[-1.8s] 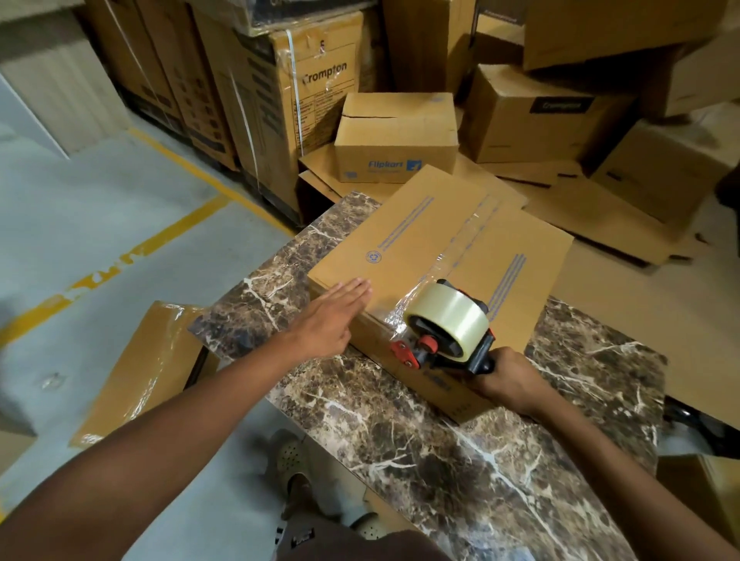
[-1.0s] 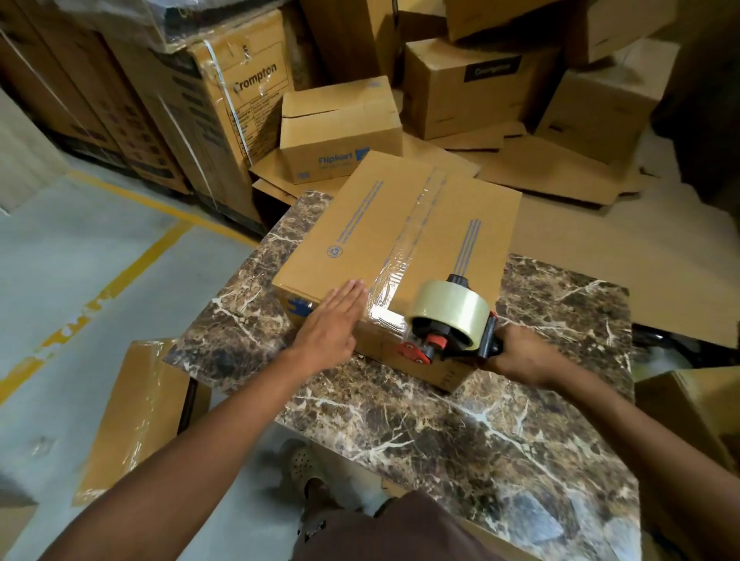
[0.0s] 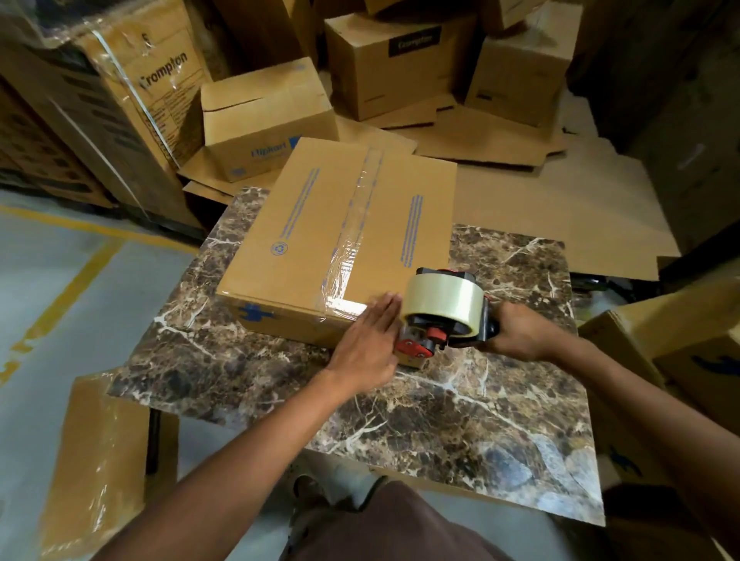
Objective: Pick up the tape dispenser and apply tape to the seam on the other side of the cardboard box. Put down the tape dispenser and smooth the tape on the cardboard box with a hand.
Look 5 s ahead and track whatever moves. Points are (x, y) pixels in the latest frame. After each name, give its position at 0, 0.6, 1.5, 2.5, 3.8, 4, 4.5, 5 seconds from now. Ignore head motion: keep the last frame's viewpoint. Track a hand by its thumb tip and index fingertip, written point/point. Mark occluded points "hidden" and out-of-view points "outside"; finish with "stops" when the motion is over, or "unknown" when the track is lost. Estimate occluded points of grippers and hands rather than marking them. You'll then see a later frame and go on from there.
red and black tape dispenser with tape roll: (444, 317) (475, 331) (513, 357) (519, 378) (522, 384) stops
taped brown cardboard box with blue print: (345, 241) (347, 237) (355, 242) (365, 239) (367, 239) (368, 238) (353, 235) (354, 240)
left hand: (394, 350)/(406, 300) (417, 347)/(421, 298) (435, 332)/(466, 317) (460, 324)/(458, 329) (427, 302)/(426, 284) (427, 299)/(427, 281) (419, 292)/(425, 282) (379, 307)/(405, 296)
right hand: (472, 344)/(482, 341) (506, 355)/(521, 352) (554, 373)/(573, 376) (494, 408)/(507, 411) (456, 283)/(445, 284) (466, 276)/(451, 284) (462, 301)/(461, 295) (485, 321)/(478, 311)

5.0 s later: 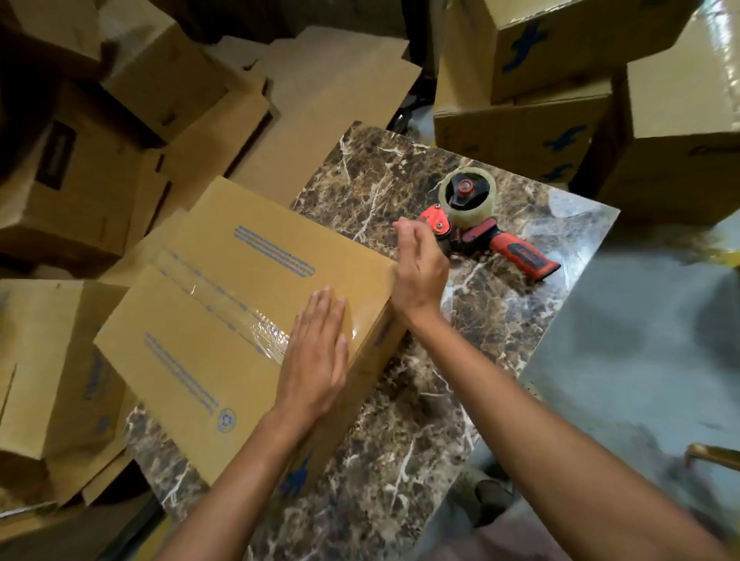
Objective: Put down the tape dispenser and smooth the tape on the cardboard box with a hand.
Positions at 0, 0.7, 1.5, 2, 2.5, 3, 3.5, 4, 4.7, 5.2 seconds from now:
taped brown cardboard box with blue print: (249, 330) (237, 344) (241, 338) (229, 342) (231, 345) (231, 350) (228, 358) (233, 351) (236, 350) (244, 340)
left hand: (342, 333)/(343, 297) (310, 352)/(313, 321) (341, 399)/(299, 356) (291, 445)/(247, 406) (298, 451)/(257, 423) (206, 511)/(204, 480) (171, 537)/(173, 510) (237, 459)/(224, 442) (297, 385)/(281, 357) (314, 370)/(276, 352)
right hand: (409, 225)/(393, 228) (374, 276)/(399, 239) (340, 389)/(303, 337) (293, 416)/(284, 367) (309, 439)/(280, 378) (263, 461)/(253, 417) (250, 483)/(244, 434) (256, 446)/(264, 406) (312, 386)/(298, 344) (352, 281)/(361, 257)

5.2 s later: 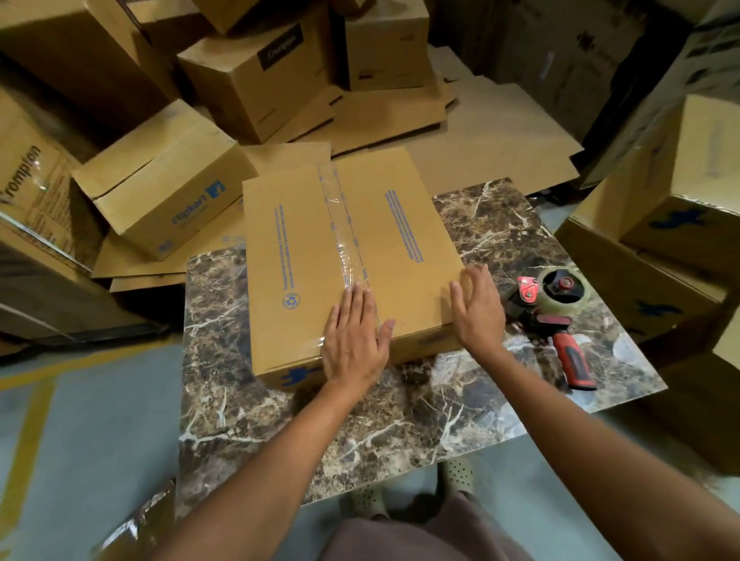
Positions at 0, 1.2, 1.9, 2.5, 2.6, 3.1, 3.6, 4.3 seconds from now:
taped brown cardboard box with blue print: (353, 264) (351, 261) (364, 301) (343, 316) (344, 315) (345, 307) (332, 277) (294, 272)
left hand: (389, 318)/(365, 288) (382, 312)/(357, 291) (325, 282)/(311, 263) (280, 312)/(268, 310) (248, 297)/(239, 286) (204, 288)/(184, 278) (232, 342)/(235, 349) (252, 329)/(238, 300)
right hand: (453, 282)/(463, 272) (395, 321)/(389, 289) (361, 302)/(368, 276) (322, 313)/(334, 292) (307, 304)/(325, 289) (272, 322)/(297, 276) (278, 292)/(299, 260) (272, 335)/(275, 311)

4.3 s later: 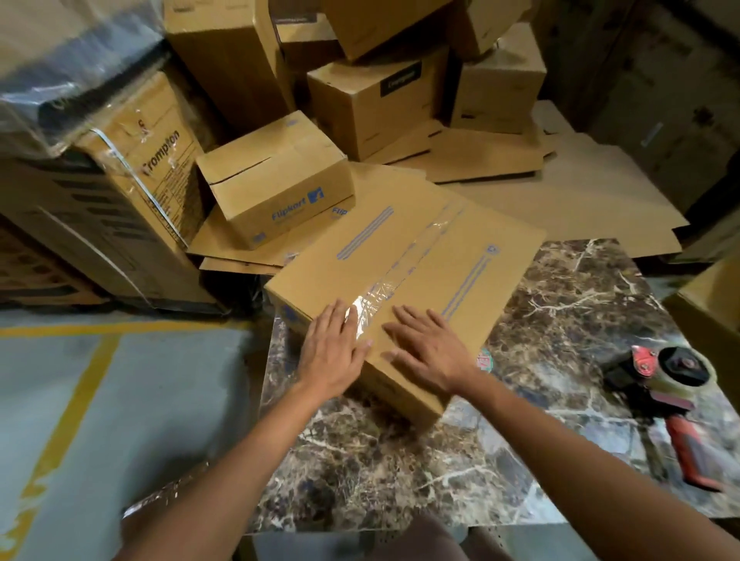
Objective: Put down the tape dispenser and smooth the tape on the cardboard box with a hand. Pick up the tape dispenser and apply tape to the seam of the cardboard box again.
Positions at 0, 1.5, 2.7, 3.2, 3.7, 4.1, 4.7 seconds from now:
red and black tape dispenser with tape roll: (668, 391) (666, 386) (584, 294) (427, 322) (376, 327) (377, 340) (376, 345)
taped brown cardboard box with blue print: (405, 289) (410, 297) (436, 295) stops
left hand: (369, 337)/(352, 304) (562, 338)/(542, 303) (516, 304)/(538, 325) (393, 353)/(399, 346) (277, 372)/(278, 365) (281, 377)/(281, 372) (309, 382)/(315, 379)
right hand: (390, 347)/(387, 323) (675, 424)/(685, 439) (614, 344)/(615, 344) (463, 361)/(483, 356) (394, 368)/(403, 368) (390, 371)/(421, 363) (397, 369)/(424, 360)

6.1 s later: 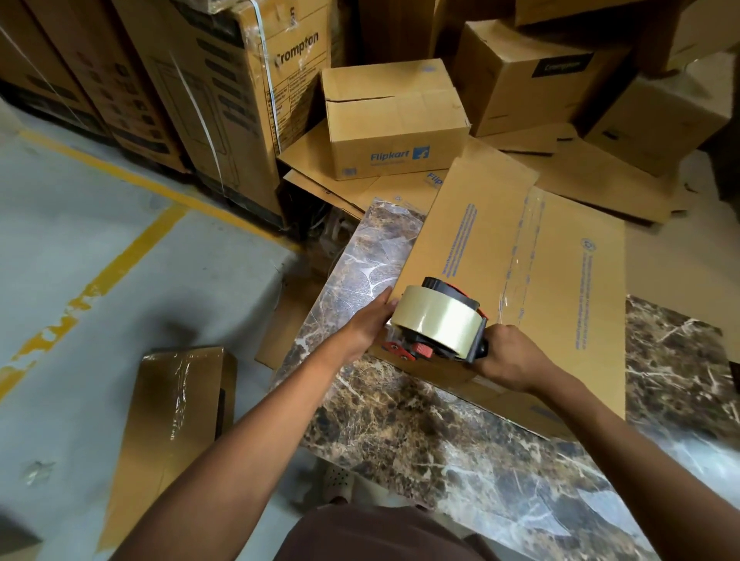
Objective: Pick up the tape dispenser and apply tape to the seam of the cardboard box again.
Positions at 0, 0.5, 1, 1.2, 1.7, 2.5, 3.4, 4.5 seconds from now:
red and black tape dispenser with tape roll: (437, 329) (474, 335) (468, 326) (493, 334) (495, 341) (524, 362) (559, 376) (620, 406)
taped brown cardboard box with blue print: (515, 295) (521, 297) (535, 307) (540, 308) (551, 316) (542, 309) stops
left hand: (408, 295)/(395, 290) (395, 301)/(389, 281) (393, 362)/(419, 315) (388, 366)/(421, 316) (421, 371)/(454, 322) (469, 385)/(494, 337) (487, 396)/(524, 351) (568, 431)/(601, 388)
right hand: (467, 359)/(483, 360) (500, 376)/(530, 381) (503, 375)/(527, 382) (535, 391)/(560, 396) (536, 395)/(564, 400) (571, 412)/(608, 422) (621, 429)/(645, 436) (686, 463)/(699, 461)

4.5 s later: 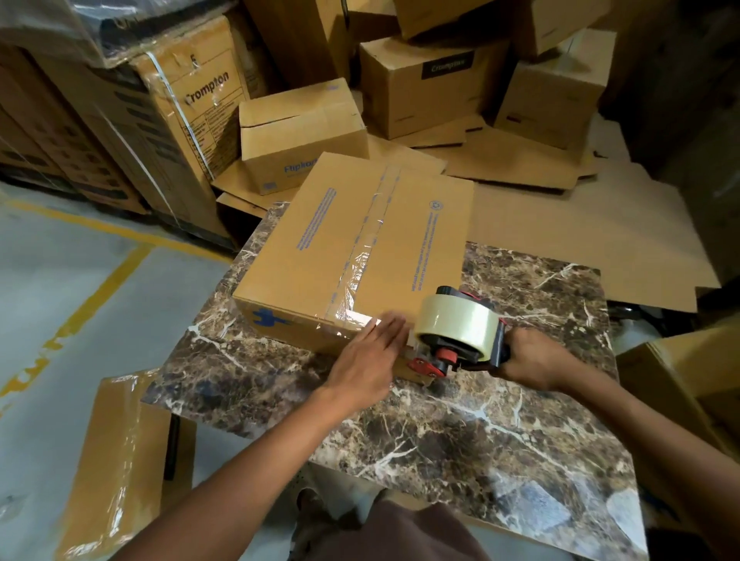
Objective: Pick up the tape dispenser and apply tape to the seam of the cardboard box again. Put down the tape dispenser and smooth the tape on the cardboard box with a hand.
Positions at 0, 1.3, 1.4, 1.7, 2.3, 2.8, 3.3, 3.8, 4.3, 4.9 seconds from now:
red and black tape dispenser with tape roll: (457, 337) (506, 382) (502, 378) (499, 367) (537, 404) (549, 407) stops
taped brown cardboard box with blue print: (361, 257) (372, 256) (372, 257) (373, 254) (383, 254) (391, 256) (375, 253) (375, 244) (368, 245) (364, 241)
left hand: (389, 357)/(406, 313) (463, 347)/(478, 348) (463, 343)/(477, 345) (460, 346)/(463, 348) (471, 346)/(476, 341) (436, 307)/(446, 298) (431, 319)/(440, 300) (421, 321)/(441, 303) (421, 320)/(441, 305) (412, 320)/(432, 313)
right hand: (482, 366)/(498, 365) (555, 401)/(573, 402) (555, 399)/(567, 397) (548, 393)/(557, 391) (515, 426)/(521, 434) (567, 348)/(544, 358) (485, 315)/(479, 305) (514, 345)/(496, 322) (485, 346)/(488, 337) (452, 330)/(452, 324)

